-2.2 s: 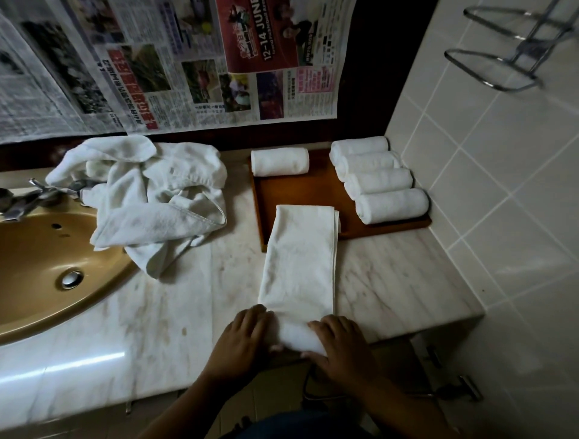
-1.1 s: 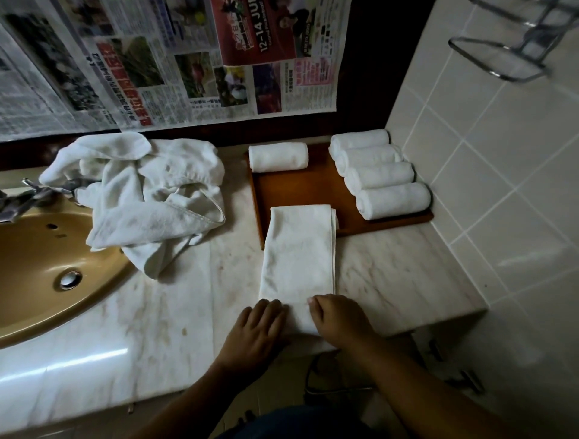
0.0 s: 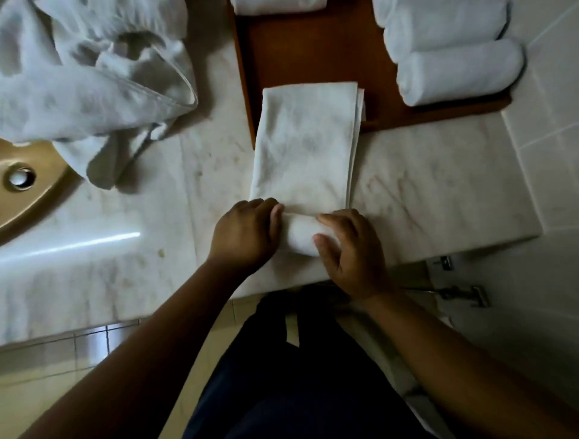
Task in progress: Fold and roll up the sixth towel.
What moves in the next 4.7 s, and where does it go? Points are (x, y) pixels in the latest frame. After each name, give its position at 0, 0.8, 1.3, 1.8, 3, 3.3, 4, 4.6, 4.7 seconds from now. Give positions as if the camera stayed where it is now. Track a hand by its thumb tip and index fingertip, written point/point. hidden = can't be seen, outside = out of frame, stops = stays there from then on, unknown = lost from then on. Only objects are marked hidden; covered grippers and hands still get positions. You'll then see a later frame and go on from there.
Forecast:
white hand towel: (305, 181) (298, 172) (298, 172) (299, 171) (293, 180) (292, 187) (285, 201) (278, 209) (279, 210)
left hand: (278, 204)/(275, 214) (281, 220)/(265, 202) (276, 195)/(262, 202) (278, 235)/(263, 200) (271, 194)/(258, 205) (282, 241)/(262, 208) (277, 259)/(260, 213) (283, 250)/(261, 220) (280, 263)/(259, 223)
right hand: (319, 230)/(322, 216) (331, 213)/(338, 202) (337, 193)/(339, 213) (341, 184)/(345, 211) (317, 204)/(318, 215) (315, 206)/(321, 219) (307, 223)/(311, 223) (312, 223)/(316, 234) (310, 225)/(315, 234)

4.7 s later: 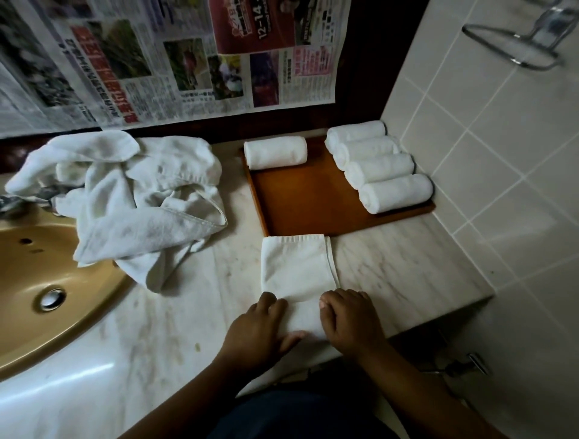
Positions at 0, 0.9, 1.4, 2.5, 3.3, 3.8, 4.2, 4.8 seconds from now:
white hand towel: (299, 292) (300, 293) (304, 301) (311, 300) (299, 305) (295, 296) (299, 299) (282, 286)
left hand: (308, 335)/(284, 306) (285, 297)/(282, 300) (277, 307)/(267, 287) (288, 316)/(293, 276) (291, 290)/(281, 283) (286, 316)/(270, 275) (292, 313)/(281, 275) (288, 291)/(283, 294)
right hand: (325, 301)/(329, 310) (323, 285)/(325, 297) (297, 343)/(312, 306) (310, 306)/(317, 285) (303, 337)/(310, 291) (298, 326)/(309, 284) (308, 339)/(315, 290) (284, 313)/(303, 287)

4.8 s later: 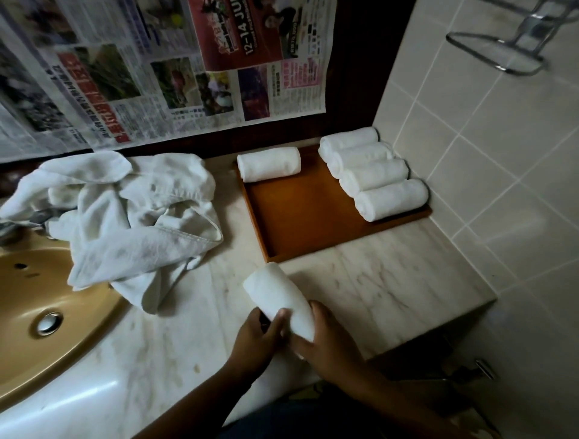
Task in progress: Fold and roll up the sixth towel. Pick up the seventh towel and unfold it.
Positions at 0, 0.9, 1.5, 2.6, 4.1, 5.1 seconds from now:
white hand towel: (280, 301) (270, 192) (280, 189) (279, 182) stops
white hand towel: (145, 248) (145, 248) (145, 248) (145, 248) (153, 247) (153, 257)
left hand: (286, 308)/(281, 310) (252, 173)/(245, 175) (255, 190)/(266, 192) (242, 273)/(244, 252) (141, 261)/(124, 241) (143, 304)/(146, 292)
right hand: (283, 330)/(302, 301) (290, 184)/(288, 191) (292, 169)/(293, 169) (280, 195)/(309, 185) (200, 256)/(193, 231) (163, 296)/(156, 275)

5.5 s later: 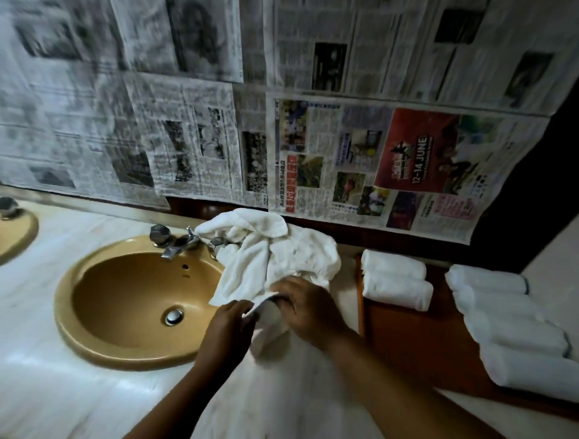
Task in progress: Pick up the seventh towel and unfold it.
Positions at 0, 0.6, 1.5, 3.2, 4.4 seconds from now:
white hand towel: (271, 308) outside outside outside outside
left hand: (256, 316)/(255, 318) outside unknown

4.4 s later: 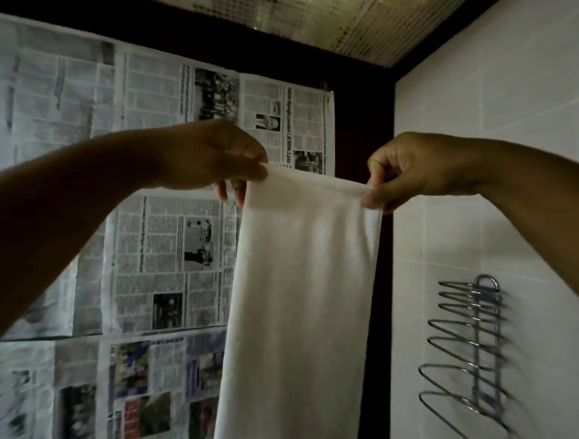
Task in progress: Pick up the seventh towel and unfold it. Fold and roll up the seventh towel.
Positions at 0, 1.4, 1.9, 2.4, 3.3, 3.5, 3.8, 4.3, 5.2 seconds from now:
white hand towel: (301, 303) outside outside outside outside outside outside outside outside
left hand: (262, 171)/(261, 189) (274, 353)/(273, 343) outside outside outside outside outside outside outside
right hand: (369, 207)/(375, 197) (351, 354)/(359, 344) outside outside outside outside outside outside outside

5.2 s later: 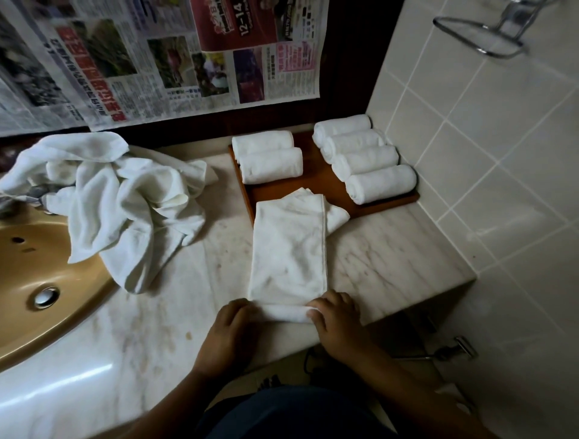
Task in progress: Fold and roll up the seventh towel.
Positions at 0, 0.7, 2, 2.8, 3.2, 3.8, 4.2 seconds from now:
white hand towel: (290, 258) (292, 263) (296, 268) (295, 274) (293, 276) (296, 277) (298, 273)
left hand: (260, 325)/(256, 311) (264, 310)/(257, 318) (270, 310)/(271, 315) (272, 339)/(268, 324) (265, 310)/(264, 321) (269, 326)/(257, 329) (276, 336)/(262, 315)
right hand: (311, 312)/(310, 313) (309, 319)/(311, 316) (314, 322)/(314, 320) (307, 346)/(310, 327) (304, 326)/(310, 329) (305, 321)/(312, 325) (298, 328)/(307, 321)

